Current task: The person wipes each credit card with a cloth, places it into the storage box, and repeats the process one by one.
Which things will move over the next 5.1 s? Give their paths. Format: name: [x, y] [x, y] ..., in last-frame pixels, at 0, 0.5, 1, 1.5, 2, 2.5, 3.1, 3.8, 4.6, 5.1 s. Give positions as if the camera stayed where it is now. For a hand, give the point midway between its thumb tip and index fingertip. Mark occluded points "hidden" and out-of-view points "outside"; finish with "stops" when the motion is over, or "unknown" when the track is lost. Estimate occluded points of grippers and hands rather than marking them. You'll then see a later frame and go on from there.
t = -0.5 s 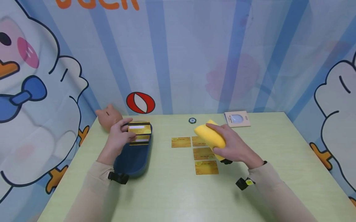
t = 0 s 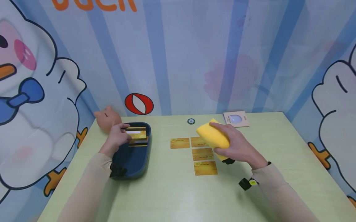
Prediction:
gold credit card: [136, 133] [138, 138] [139, 140] stops
left hand: [134, 130] [136, 134] [137, 133] [137, 134] [137, 134] [136, 132] [149, 122] [176, 134] [176, 139] [176, 138]

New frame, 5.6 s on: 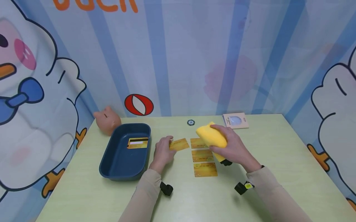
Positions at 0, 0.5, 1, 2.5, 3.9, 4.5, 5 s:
yellow cloth: [212, 136] [211, 137] [211, 137] [191, 141] [195, 135] [200, 134] [205, 133]
gold credit card: [179, 145] [179, 144] [179, 144] hidden [180, 135] [183, 137] [187, 138]
left hand: [174, 141] [174, 142] [175, 142] [185, 137] [184, 130] [180, 130] [181, 132]
right hand: [208, 134] [207, 135] [206, 136] [188, 141] [191, 137] [195, 135] [200, 133]

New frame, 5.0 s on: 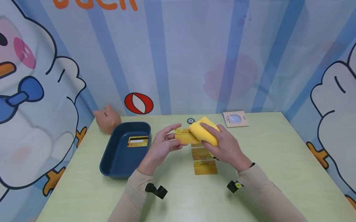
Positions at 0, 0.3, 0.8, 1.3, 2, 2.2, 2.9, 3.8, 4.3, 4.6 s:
yellow cloth: [205, 131] [208, 130] [212, 129] [212, 130] [211, 130] [211, 130] [200, 132] [192, 137] [195, 136] [198, 135]
gold credit card: [187, 136] [188, 137] [187, 138] [189, 141] [190, 137] [189, 137] [189, 140] [183, 137] stops
left hand: [180, 130] [181, 130] [182, 135] [183, 137] [185, 137] [185, 138] [185, 133] [188, 133] [184, 132] [183, 131]
right hand: [200, 132] [203, 130] [206, 129] [206, 129] [205, 130] [204, 130] [195, 133] [188, 138] [191, 137] [193, 137]

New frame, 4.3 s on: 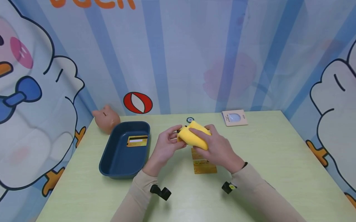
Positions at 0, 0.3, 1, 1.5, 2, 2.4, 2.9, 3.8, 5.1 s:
yellow cloth: [194, 136] [197, 135] [201, 133] [204, 131] [209, 132] [211, 133] [213, 134] stops
gold credit card: [179, 135] [180, 135] [182, 135] [181, 134] [167, 132] [148, 128] [131, 134] [135, 149] [135, 154]
left hand: [183, 131] [182, 131] [178, 130] [175, 130] [161, 127] [144, 125] [129, 130] [132, 142] [134, 143]
right hand: [191, 137] [193, 137] [198, 134] [200, 132] [204, 133] [206, 134] stops

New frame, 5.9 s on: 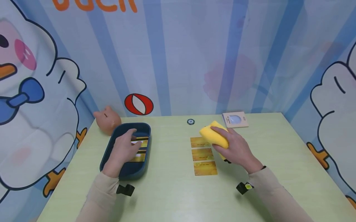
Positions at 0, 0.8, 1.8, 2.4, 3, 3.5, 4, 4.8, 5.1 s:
yellow cloth: [215, 134] [215, 132] [215, 133] [212, 134] [211, 134] [207, 134] [197, 137] [191, 141] [191, 141]
gold credit card: [205, 168] [205, 168] [205, 170] [205, 171] [200, 164] [190, 142] [187, 146] hidden hidden
left hand: [142, 133] [194, 157] [198, 165] [197, 166] [194, 158] [183, 138] [185, 137] stops
right hand: [210, 135] [210, 132] [210, 134] [208, 134] [207, 135] [203, 134] [193, 138] [187, 143] [188, 143]

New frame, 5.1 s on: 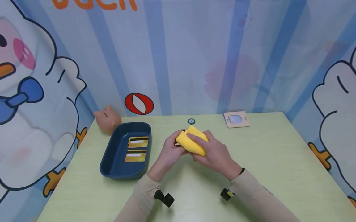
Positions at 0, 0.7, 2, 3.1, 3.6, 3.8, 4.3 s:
yellow cloth: [192, 141] [196, 139] [209, 135] [211, 132] [209, 132] [209, 132] [201, 134]
gold credit card: hidden [181, 137] [190, 139] [191, 142] [190, 138] [189, 137] [189, 141]
right hand: [189, 143] [193, 140] [205, 136] [206, 132] [204, 133] [204, 133] [197, 135]

